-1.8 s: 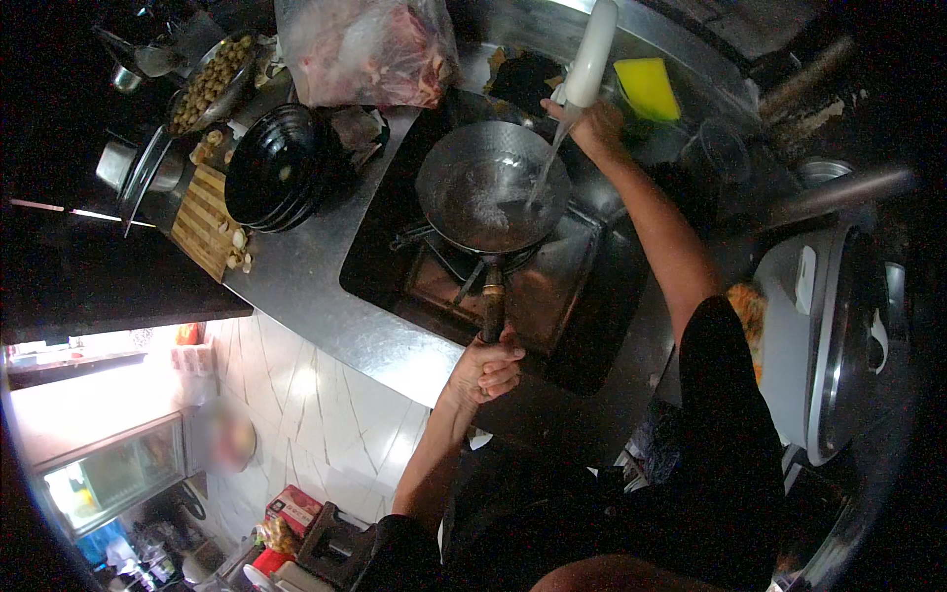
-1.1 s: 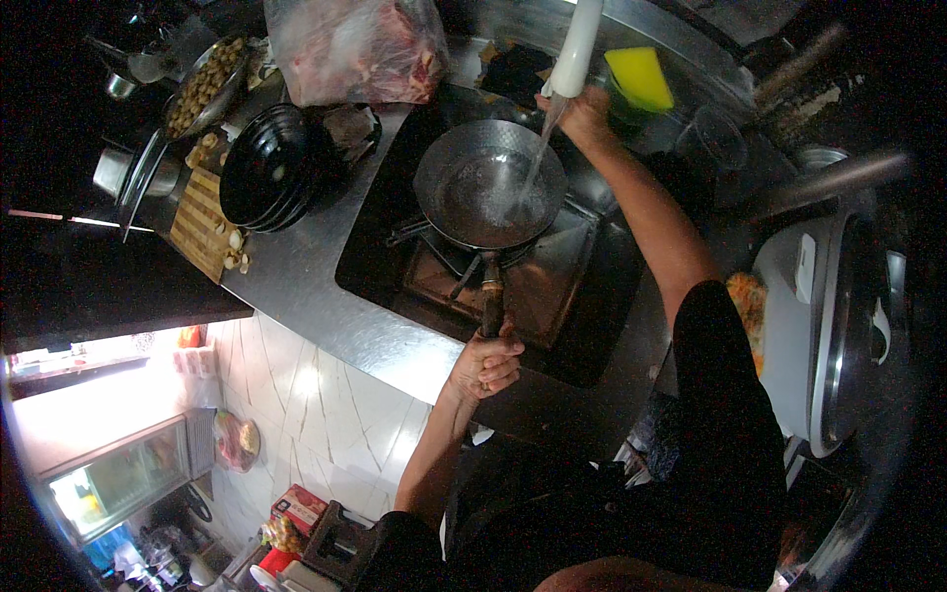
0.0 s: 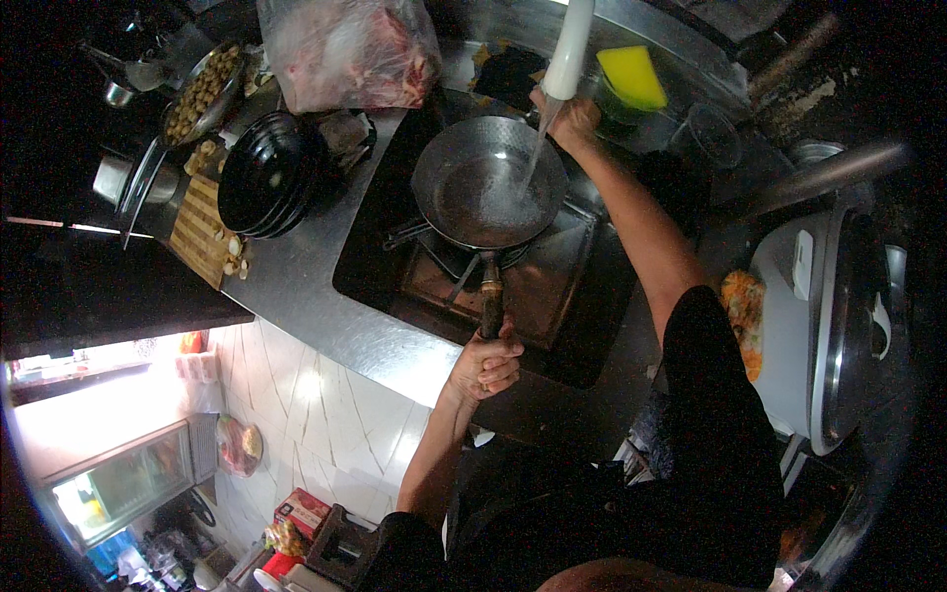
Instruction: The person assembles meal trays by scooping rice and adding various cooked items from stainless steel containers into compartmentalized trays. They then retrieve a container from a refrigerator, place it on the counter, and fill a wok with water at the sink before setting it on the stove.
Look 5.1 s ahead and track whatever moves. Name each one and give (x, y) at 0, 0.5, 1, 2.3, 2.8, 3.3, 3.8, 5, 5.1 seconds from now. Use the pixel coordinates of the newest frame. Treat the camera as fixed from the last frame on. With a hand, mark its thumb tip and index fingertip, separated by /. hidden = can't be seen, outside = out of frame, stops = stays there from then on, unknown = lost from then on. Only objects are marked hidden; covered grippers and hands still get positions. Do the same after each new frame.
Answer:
metal saucepan with wooden handle: (488, 185) (500, 177) (538, 207) outside outside stops
left hand: (516, 349)/(505, 329) (521, 347)/(510, 324) (503, 387)/(498, 369) outside outside outside outside outside outside
right hand: (532, 97)/(555, 87) (548, 88)/(550, 107) (637, 281)/(638, 267) (414, 572)/(415, 574) outside outside outside outside outside

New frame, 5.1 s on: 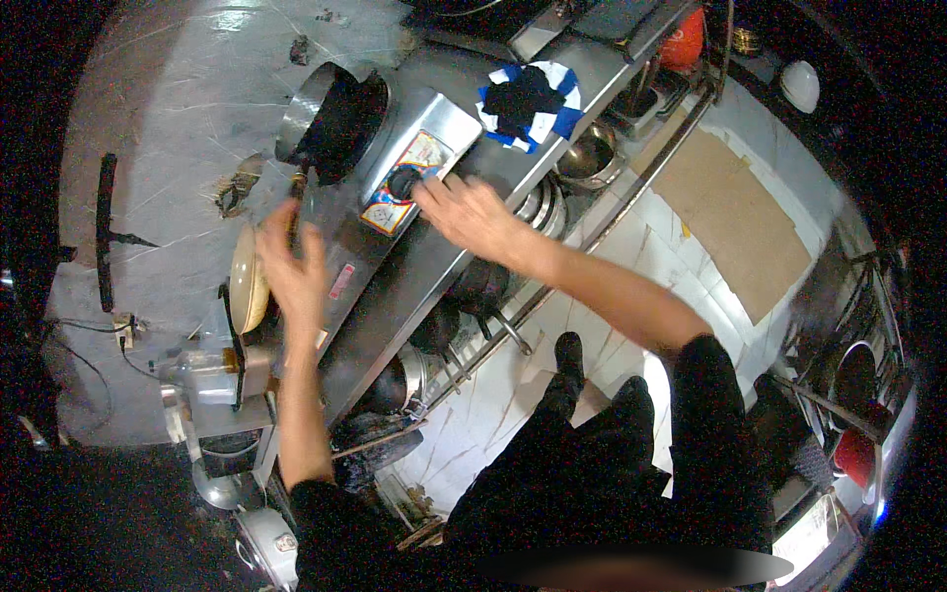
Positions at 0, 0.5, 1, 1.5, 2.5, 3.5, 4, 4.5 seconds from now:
black stove knob: (404, 184) (399, 192) (391, 193) (390, 188) (394, 162) hidden hidden hidden
left hand: (310, 225)/(292, 204) (437, 352)/(437, 336) (483, 370)/(486, 353) (509, 388)/(516, 370) (751, 225)/(762, 182) unknown
right hand: (430, 214)/(430, 194) (411, 206)/(416, 197) (417, 210)/(416, 207) (424, 211)/(422, 197) (744, 312)/(745, 308) (863, 280)/(874, 286) unknown

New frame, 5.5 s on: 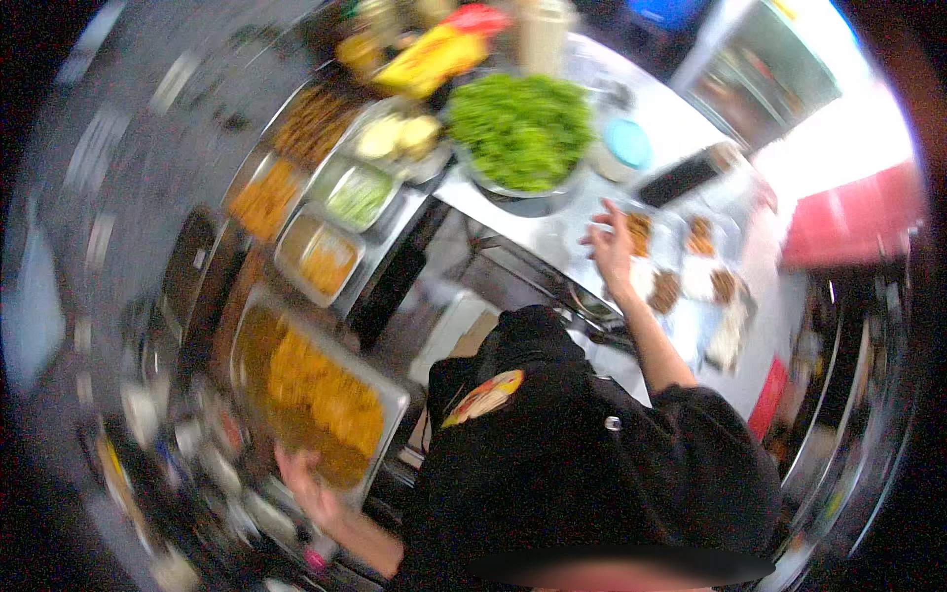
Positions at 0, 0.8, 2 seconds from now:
steel container of yellow marinated meat: (318, 391) (306, 428) (234, 351)
left hand: (308, 455)/(287, 424) (321, 467)/(296, 457) (252, 373)/(244, 383)
right hand: (592, 230)/(604, 201) (400, 328)/(388, 314) (252, 275)/(239, 260)

